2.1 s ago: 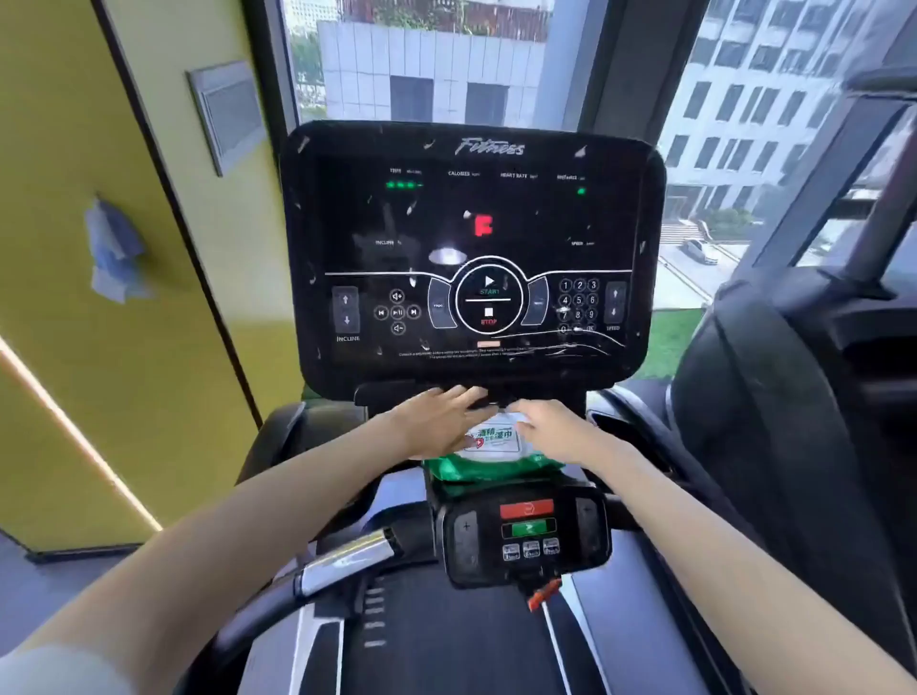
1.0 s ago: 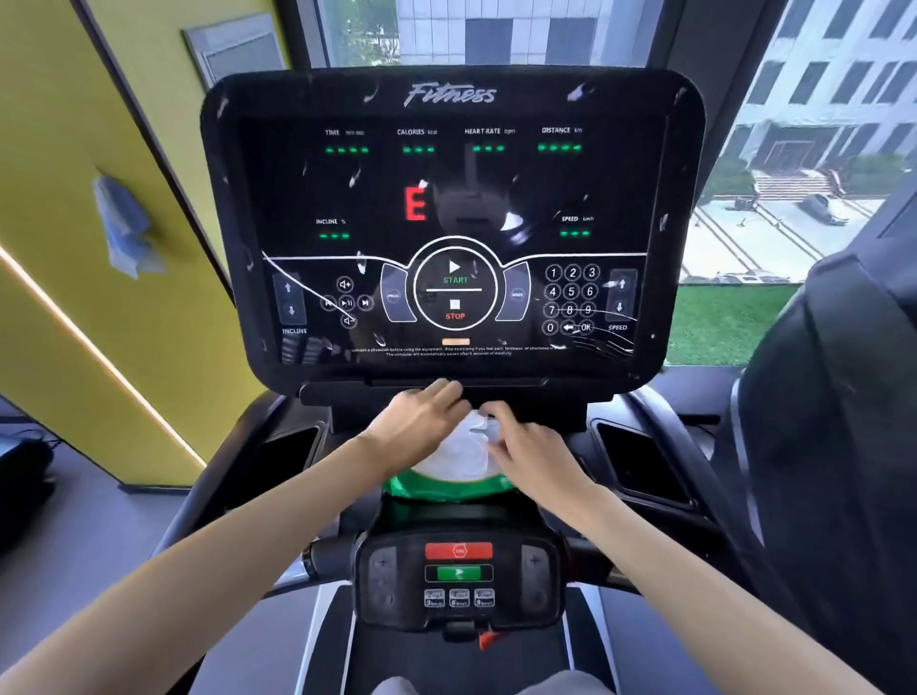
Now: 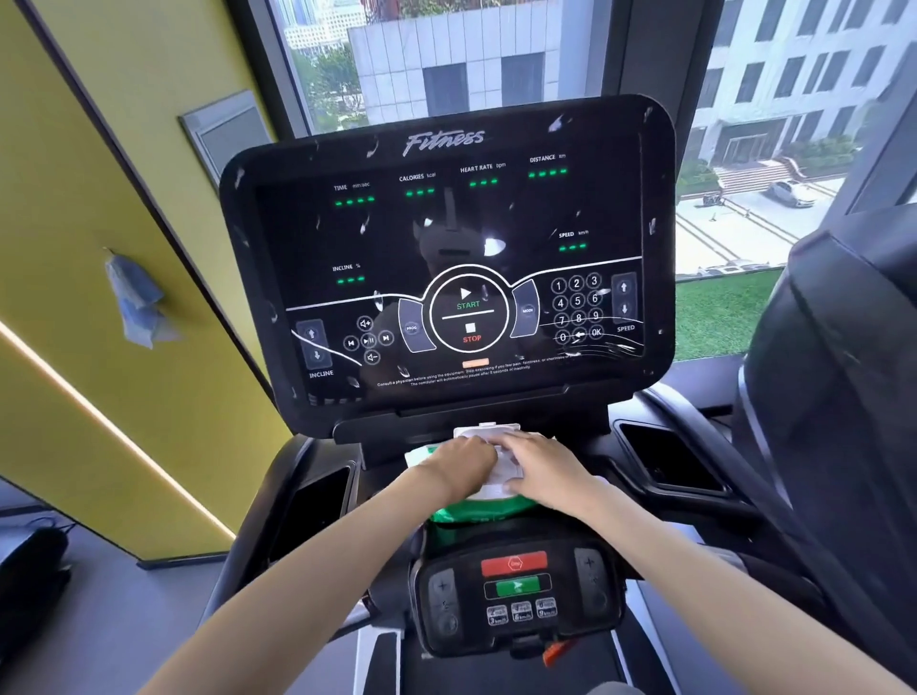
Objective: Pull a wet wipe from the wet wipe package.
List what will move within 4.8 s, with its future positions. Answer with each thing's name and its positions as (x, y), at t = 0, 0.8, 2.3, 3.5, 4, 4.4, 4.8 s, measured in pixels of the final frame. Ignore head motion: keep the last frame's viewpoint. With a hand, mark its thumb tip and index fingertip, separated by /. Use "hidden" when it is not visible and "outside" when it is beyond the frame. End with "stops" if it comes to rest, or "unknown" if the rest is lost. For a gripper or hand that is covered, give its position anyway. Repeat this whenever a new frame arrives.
white wet wipe: (500, 467) (501, 462) (494, 462) (501, 445) (552, 457) (523, 445) (489, 376)
left hand: (469, 461)/(476, 459) (451, 486)/(465, 488) (464, 456)/(496, 446) (469, 453)/(479, 446) (485, 476)/(491, 460) (498, 418)/(508, 451) (461, 389)/(484, 361)
right hand: (504, 484)/(488, 435) (512, 463)/(515, 452) (507, 453)/(498, 448) (526, 423)/(518, 434) (541, 403)/(537, 417) (537, 435)/(514, 415) (520, 373)/(487, 344)

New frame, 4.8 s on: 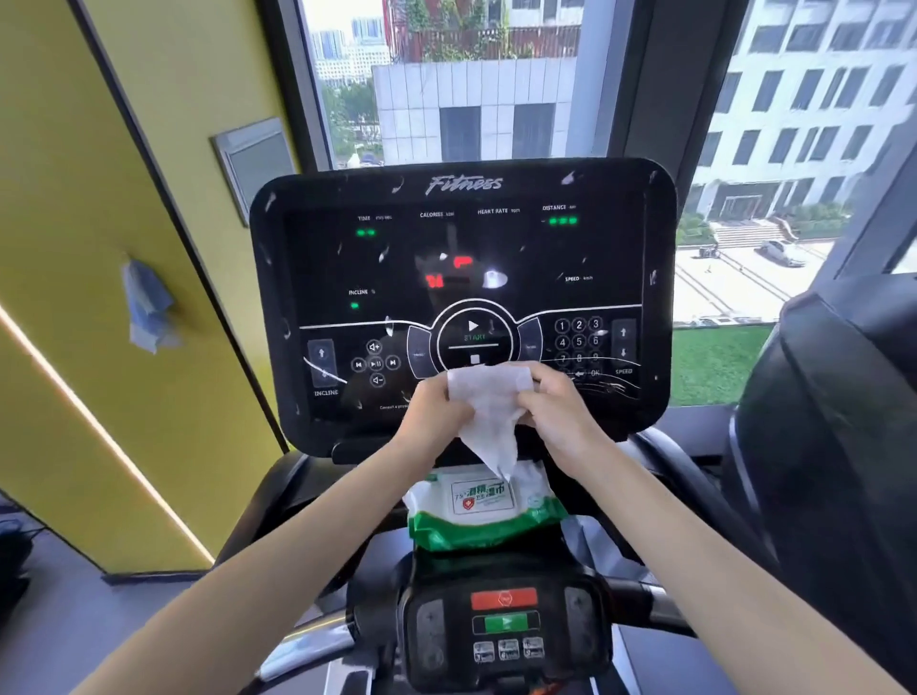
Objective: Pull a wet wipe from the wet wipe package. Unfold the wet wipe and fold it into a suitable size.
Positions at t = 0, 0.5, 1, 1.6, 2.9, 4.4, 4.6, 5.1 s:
white wet wipe: (491, 408) (455, 394) (443, 382) (438, 374) (408, 392) (408, 366) (423, 369) (400, 340)
left hand: (465, 419)/(489, 393) (454, 374)/(458, 370) (437, 341)/(446, 337) (408, 340)/(405, 346) (357, 355)/(390, 370) (353, 372)/(362, 350) (413, 364)/(421, 354) (387, 311)/(397, 309)
right hand: (522, 408)/(492, 377) (497, 377)/(475, 359) (462, 390)/(469, 367) (507, 372)/(507, 345) (424, 346)/(413, 344) (391, 311)/(391, 329) (397, 315)/(399, 337) (448, 294)/(407, 335)

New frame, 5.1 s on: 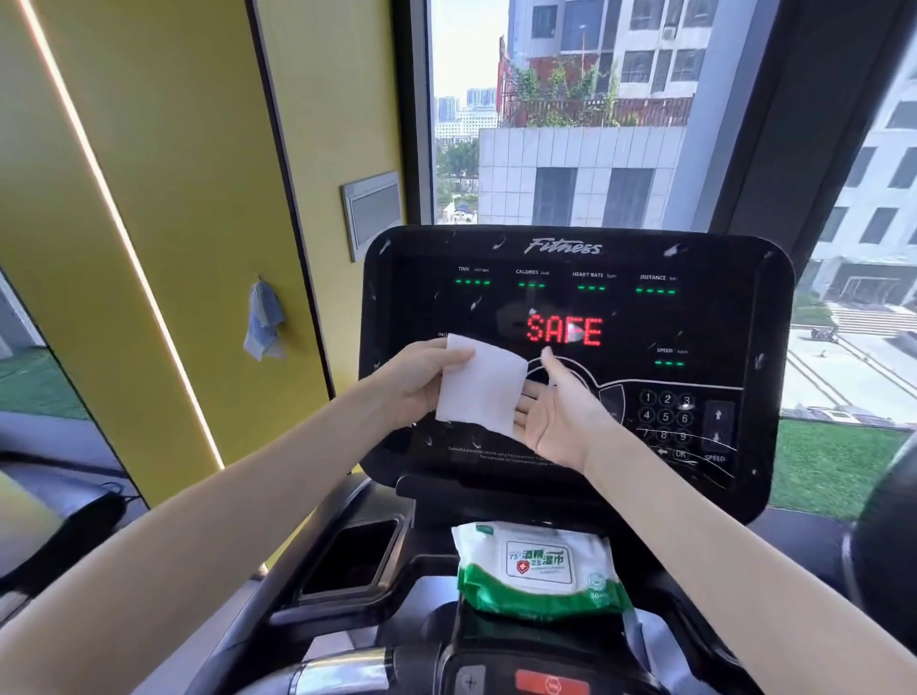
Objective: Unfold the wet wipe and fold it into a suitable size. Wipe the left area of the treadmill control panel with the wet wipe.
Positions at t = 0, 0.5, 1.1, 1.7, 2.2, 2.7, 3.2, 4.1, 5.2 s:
white wet wipe: (481, 385) (482, 368) (496, 402) (505, 424) (497, 434) (422, 416) (376, 370) (389, 229) (384, 263)
left hand: (474, 356)/(482, 356) (452, 359)/(471, 349) (477, 378)/(479, 362) (500, 376)/(506, 374) (503, 416)/(503, 403) (422, 398)/(419, 382) (364, 377)/(371, 361) (366, 239)/(376, 238) (367, 270)/(373, 269)
right hand: (535, 348)/(489, 382) (498, 374)/(486, 356) (532, 388)/(503, 374) (512, 409)/(517, 409) (484, 399)/(488, 402) (428, 395)/(437, 366) (382, 364)/(380, 359) (439, 335)/(423, 290) (428, 327)/(421, 281)

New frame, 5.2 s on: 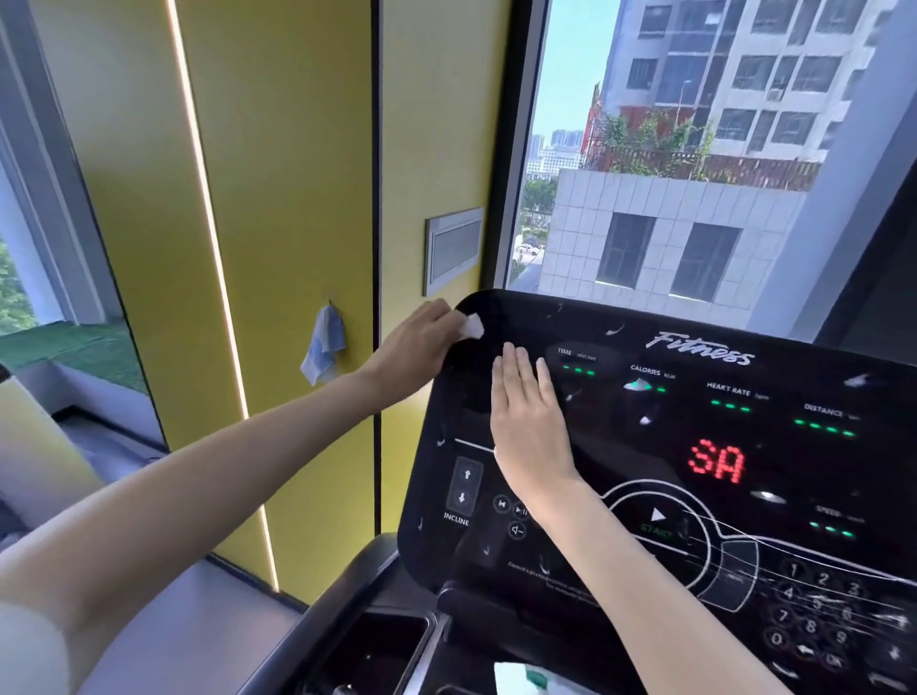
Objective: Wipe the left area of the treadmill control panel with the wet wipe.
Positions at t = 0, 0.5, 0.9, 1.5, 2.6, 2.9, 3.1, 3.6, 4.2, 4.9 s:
white wet wipe: (471, 327) (466, 373) (463, 390) (462, 373) (450, 419) (442, 464) (451, 412) (442, 472) (438, 451) (432, 549)
left hand: (450, 332)/(457, 331) (451, 378)/(454, 375) (444, 395)/(448, 393) (441, 380)/(448, 380) (430, 420)/(435, 424) (424, 461)/(432, 463) (426, 417)/(430, 422) (421, 472)/(427, 475) (419, 456)/(428, 456) (413, 549)/(426, 548)
right hand: (508, 409)/(511, 354) (520, 415)/(508, 359) (524, 429)/(509, 361) (498, 474)/(482, 413) (508, 470)/(487, 413) (509, 465)/(487, 412) (506, 468)/(486, 407) (521, 527)/(494, 468) (508, 525)/(494, 473) (513, 527)/(493, 472)

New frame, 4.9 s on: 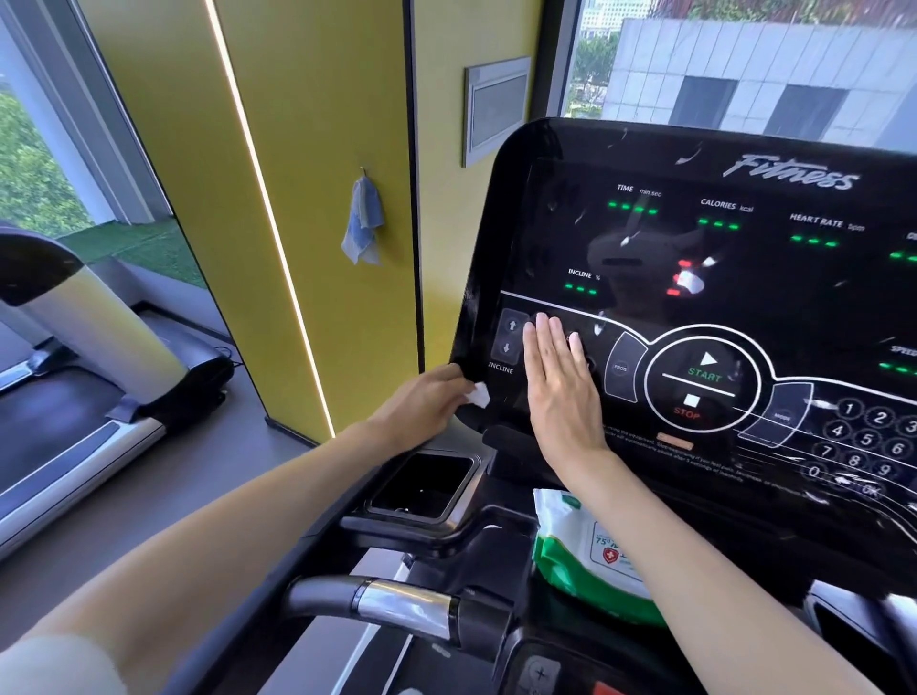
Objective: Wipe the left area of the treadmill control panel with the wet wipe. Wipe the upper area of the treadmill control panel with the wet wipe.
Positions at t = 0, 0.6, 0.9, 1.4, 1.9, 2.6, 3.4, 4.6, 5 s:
white wet wipe: (477, 394) (490, 378) (465, 393) (454, 378) (484, 376) (506, 397) (478, 396) (471, 228) (581, 122)
left hand: (460, 394)/(472, 394) (468, 379)/(477, 380) (439, 405)/(455, 397) (428, 402)/(443, 392) (442, 394)/(476, 376) (471, 409)/(495, 401) (454, 408)/(470, 406) (460, 236)/(477, 230) (584, 124)/(579, 137)
right hand: (557, 371)/(539, 322) (574, 417)/(538, 362) (574, 416)/(540, 363) (568, 418)/(539, 364) (569, 421)/(539, 364) (581, 447)/(545, 389) (556, 456)/(537, 422) (586, 392)/(583, 335) (693, 285)/(700, 197)

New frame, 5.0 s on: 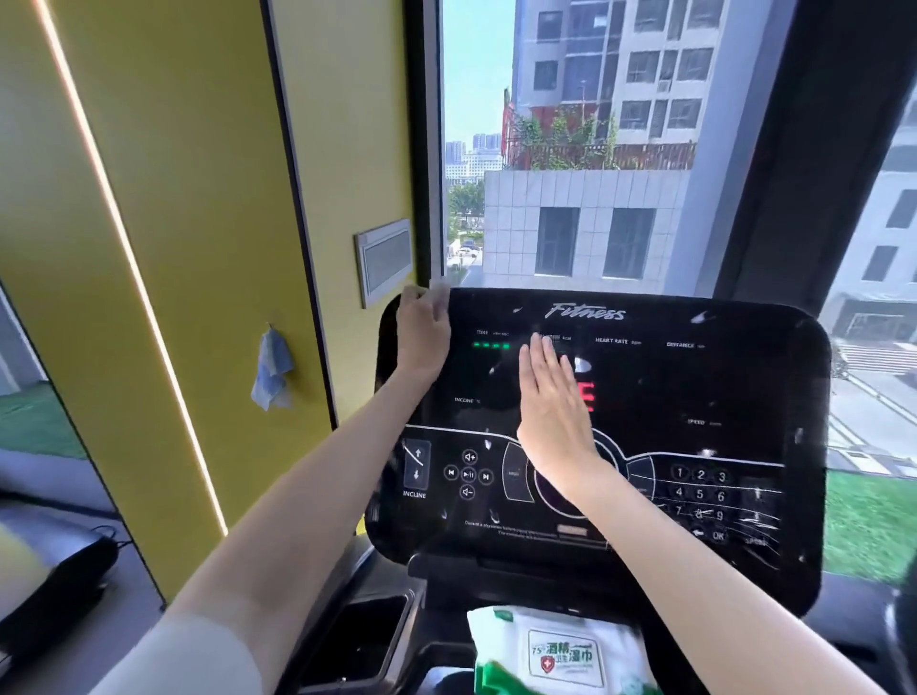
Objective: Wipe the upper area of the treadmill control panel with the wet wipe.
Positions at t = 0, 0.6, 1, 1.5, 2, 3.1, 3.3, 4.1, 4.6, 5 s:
white wet wipe: (438, 292) (428, 278) (462, 271) (545, 283) (475, 274) (567, 276) (540, 283) (591, 283) (666, 299) (692, 307)
left hand: (440, 295)/(441, 301) (429, 284)/(437, 298) (462, 281)/(465, 269) (540, 294)/(542, 290) (477, 288)/(477, 284) (563, 292)/(561, 280) (545, 288)/(540, 280) (578, 321)/(589, 286) (631, 349)/(665, 309) (663, 347)/(687, 315)
right hand: (545, 400)/(530, 338) (557, 406)/(543, 346) (559, 418)/(542, 350) (571, 392)/(544, 335) (617, 397)/(592, 329) (679, 408)/(647, 342) (682, 406)/(646, 342) (677, 399)/(654, 323) (744, 422)/(738, 339) (742, 424)/(733, 343)

